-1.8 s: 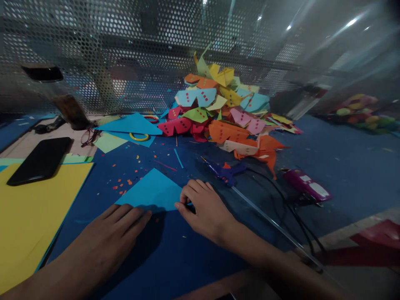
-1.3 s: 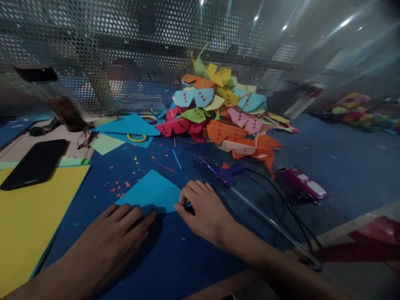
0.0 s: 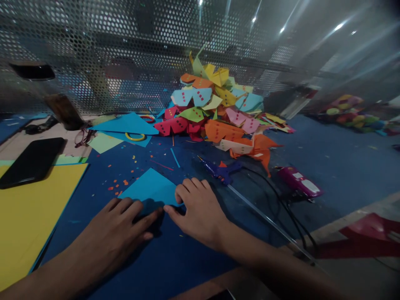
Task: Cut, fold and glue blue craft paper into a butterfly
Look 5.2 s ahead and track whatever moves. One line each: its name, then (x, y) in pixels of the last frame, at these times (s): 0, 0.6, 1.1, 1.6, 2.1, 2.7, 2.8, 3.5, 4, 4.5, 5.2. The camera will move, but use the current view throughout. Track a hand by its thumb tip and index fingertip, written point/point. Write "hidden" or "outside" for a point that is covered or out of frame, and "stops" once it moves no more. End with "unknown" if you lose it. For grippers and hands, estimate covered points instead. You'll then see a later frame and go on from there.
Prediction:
right hand: (167, 203)/(178, 203) (178, 203)/(182, 204) (184, 202)/(186, 203) (188, 200)/(190, 203) (192, 200)/(193, 204) (194, 200)/(196, 202) (194, 200)/(196, 202) (197, 200)/(198, 203) (200, 199)/(199, 202) (201, 200)/(200, 202) (204, 201)/(202, 202)

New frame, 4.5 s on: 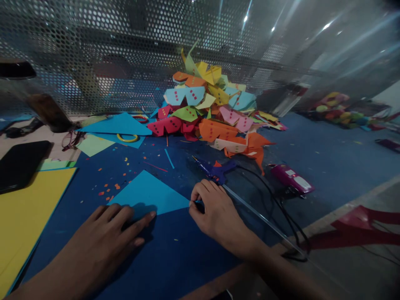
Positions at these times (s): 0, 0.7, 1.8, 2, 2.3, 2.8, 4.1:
left hand: (137, 230)/(155, 217) (137, 231)/(155, 217) (135, 231)/(152, 218) (137, 231)/(153, 217) (137, 231)/(154, 216) (140, 229)/(155, 216) (116, 218)/(115, 223)
right hand: (196, 201)/(195, 203) (199, 202)/(197, 203) (164, 209)/(164, 211) (176, 205)/(175, 207) (190, 203)/(186, 203) (203, 200)/(192, 200) (156, 207)/(155, 212)

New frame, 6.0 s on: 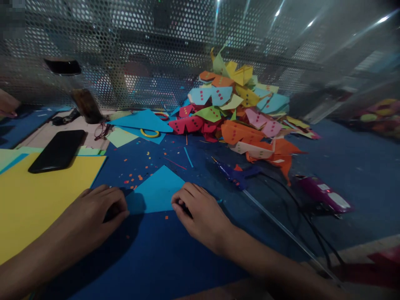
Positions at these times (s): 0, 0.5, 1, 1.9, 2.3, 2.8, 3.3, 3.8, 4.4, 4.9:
left hand: (124, 208)/(120, 216) (121, 210)/(116, 217) (117, 210)/(110, 218) (101, 208)/(96, 216) (98, 207)/(92, 212) (130, 206)/(124, 209) (125, 206)/(124, 210) (129, 209)/(128, 210) (137, 209)/(140, 208) (139, 208)/(141, 211)

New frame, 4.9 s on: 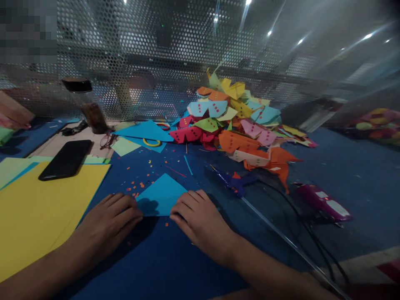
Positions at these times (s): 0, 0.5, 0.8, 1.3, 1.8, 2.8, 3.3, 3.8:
left hand: (140, 215)/(141, 218) (140, 216)/(138, 221) (141, 213)/(136, 220) (141, 213)/(131, 219) (140, 211)/(131, 219) (105, 171)/(101, 170) (88, 157)/(64, 145) unknown
right hand: (171, 216)/(173, 216) (171, 216)/(174, 217) (171, 214)/(177, 215) (171, 211)/(180, 214) (172, 209)/(181, 213) (176, 206)/(182, 210) (178, 205)/(183, 210) (180, 205)/(184, 210)

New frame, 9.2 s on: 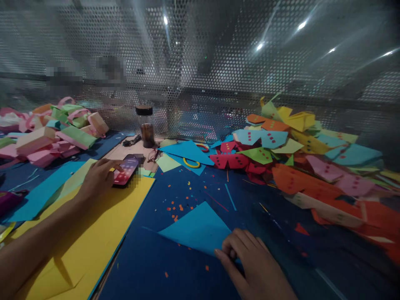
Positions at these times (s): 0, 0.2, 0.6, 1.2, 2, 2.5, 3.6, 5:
left hand: (111, 173)/(124, 164) (112, 173)/(125, 164) (110, 172)/(124, 160) (108, 170)/(122, 158) (115, 167)/(125, 165) (186, 247)/(195, 246) (184, 240)/(185, 249) (176, 250)/(201, 260)
right hand: (218, 243)/(227, 258) (218, 243)/(227, 259) (219, 244)/(226, 258) (218, 244)/(226, 258) (218, 243)/(226, 258) (217, 243)/(225, 257) (217, 244)/(224, 259) (211, 251)/(221, 260)

